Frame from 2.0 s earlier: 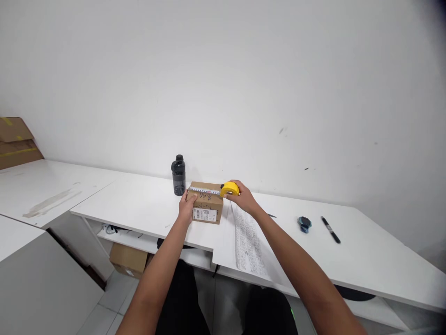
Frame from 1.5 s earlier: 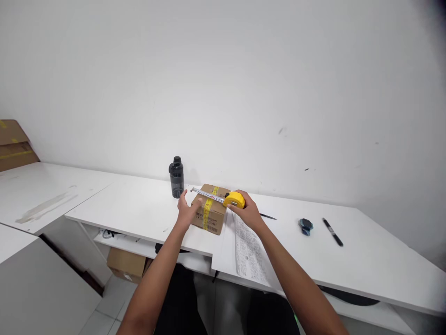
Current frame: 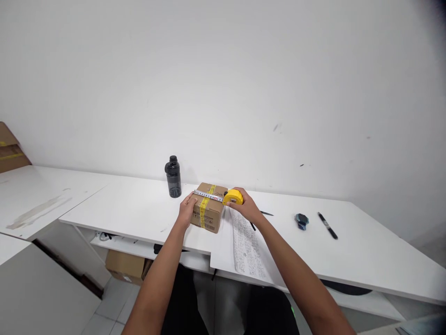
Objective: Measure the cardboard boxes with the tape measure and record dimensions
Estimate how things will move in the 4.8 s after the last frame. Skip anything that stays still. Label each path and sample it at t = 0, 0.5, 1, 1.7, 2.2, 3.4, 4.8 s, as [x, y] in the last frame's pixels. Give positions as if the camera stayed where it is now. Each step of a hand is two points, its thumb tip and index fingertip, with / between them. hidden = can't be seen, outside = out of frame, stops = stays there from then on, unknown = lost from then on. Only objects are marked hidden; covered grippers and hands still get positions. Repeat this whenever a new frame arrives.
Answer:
small cardboard box with yellow tape: [208, 207] [206, 206] [196, 221] [204, 224] [204, 223] [200, 226] [199, 224]
yellow tape measure: [233, 197] [235, 198] [232, 202] [229, 201] [229, 200] [227, 220] [228, 222]
left hand: [197, 198]/[195, 192] [192, 204]/[189, 194] [165, 220]/[168, 215] [187, 215]/[180, 205] [187, 215]/[181, 208] [186, 198]/[190, 197] [187, 201]/[190, 200]
right hand: [228, 203]/[230, 192] [229, 202]/[234, 191] [228, 207]/[231, 193] [227, 210]/[224, 195] [228, 210]/[225, 196] [219, 224]/[225, 211] [220, 226]/[227, 212]

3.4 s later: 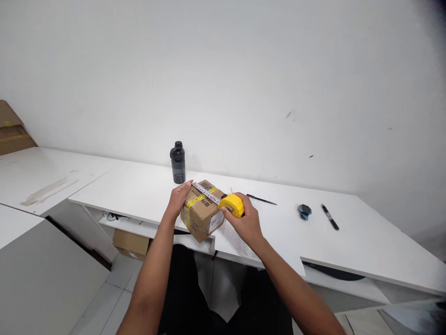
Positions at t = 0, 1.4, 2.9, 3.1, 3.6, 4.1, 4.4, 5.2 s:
small cardboard box with yellow tape: [203, 210] [202, 209] [197, 183] [190, 182] stops
yellow tape measure: [232, 205] [233, 206] hidden hidden [214, 202] stops
thin black pen: [261, 199] [261, 199] [261, 199] [261, 199] [263, 187] [283, 197] [279, 193] [275, 196]
left hand: [191, 182]/[195, 182] [192, 186]/[195, 185] [192, 176]/[186, 169] [226, 207]/[224, 198] [257, 213]/[256, 203] [257, 209]/[255, 201] [257, 211]/[252, 198] [258, 211]/[251, 199]

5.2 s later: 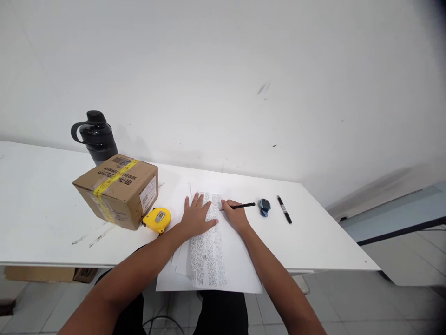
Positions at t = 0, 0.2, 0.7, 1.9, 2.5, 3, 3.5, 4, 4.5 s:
yellow tape measure: [157, 220] [157, 220] [157, 220] [157, 220] [157, 220] [157, 220] [157, 220] [162, 227] [159, 245]
thin black pen: [239, 207] [240, 206] [240, 206] [240, 206] [240, 206] [244, 205] [235, 207] [218, 204] [211, 209]
right hand: [222, 201]/[222, 211] [223, 201]/[223, 211] [224, 201]/[225, 211] [225, 201]/[226, 211] [225, 201]/[228, 212] [228, 197]/[227, 208] [236, 198]/[233, 189] [229, 202]/[225, 191] [226, 204]/[224, 195]

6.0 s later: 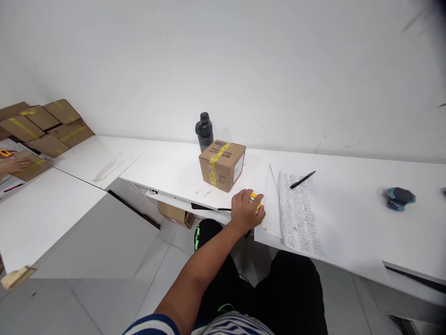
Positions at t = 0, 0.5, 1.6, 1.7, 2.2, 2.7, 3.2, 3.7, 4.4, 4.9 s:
yellow tape measure: [254, 201] [252, 205] [204, 141] [205, 142] [203, 143] [204, 144] [244, 155] stops
left hand: [260, 207]/[261, 195] [262, 211]/[262, 197] [205, 153]/[191, 148] [206, 153]/[193, 147] [206, 154]/[197, 150] [208, 155]/[205, 152] [208, 153]/[203, 147] stops

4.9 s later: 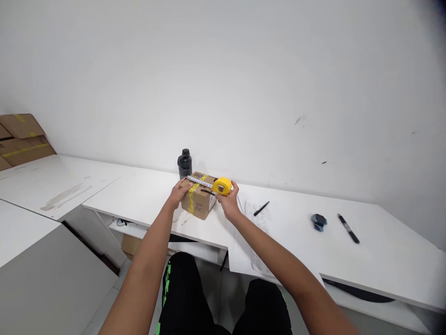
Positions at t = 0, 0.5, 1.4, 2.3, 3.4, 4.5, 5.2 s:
small cardboard box with yellow tape: [200, 196] [200, 197] hidden [194, 206] [195, 206] [192, 203] [193, 207]
yellow tape measure: [222, 187] [222, 187] [185, 176] [186, 175] [188, 173] [200, 205] [187, 176]
right hand: [216, 195]/[230, 181] [221, 197]/[226, 177] [183, 179]/[191, 173] [185, 177]/[186, 166] [185, 173]/[189, 166] [197, 209]/[198, 194] [186, 180]/[190, 166]

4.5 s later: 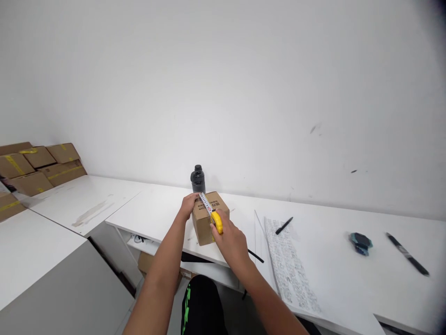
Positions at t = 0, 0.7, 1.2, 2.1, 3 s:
small cardboard box with yellow tape: [208, 219] [210, 223] [198, 220] [212, 234] [212, 238]
yellow tape measure: [217, 221] [202, 191] [197, 193] [186, 197] [213, 214]
left hand: [198, 196]/[202, 195] [198, 197]/[199, 193] [176, 213]/[176, 210] [201, 228]/[189, 220] [199, 224]/[194, 211]
right hand: [214, 226]/[214, 210] [201, 195]/[205, 181] unknown

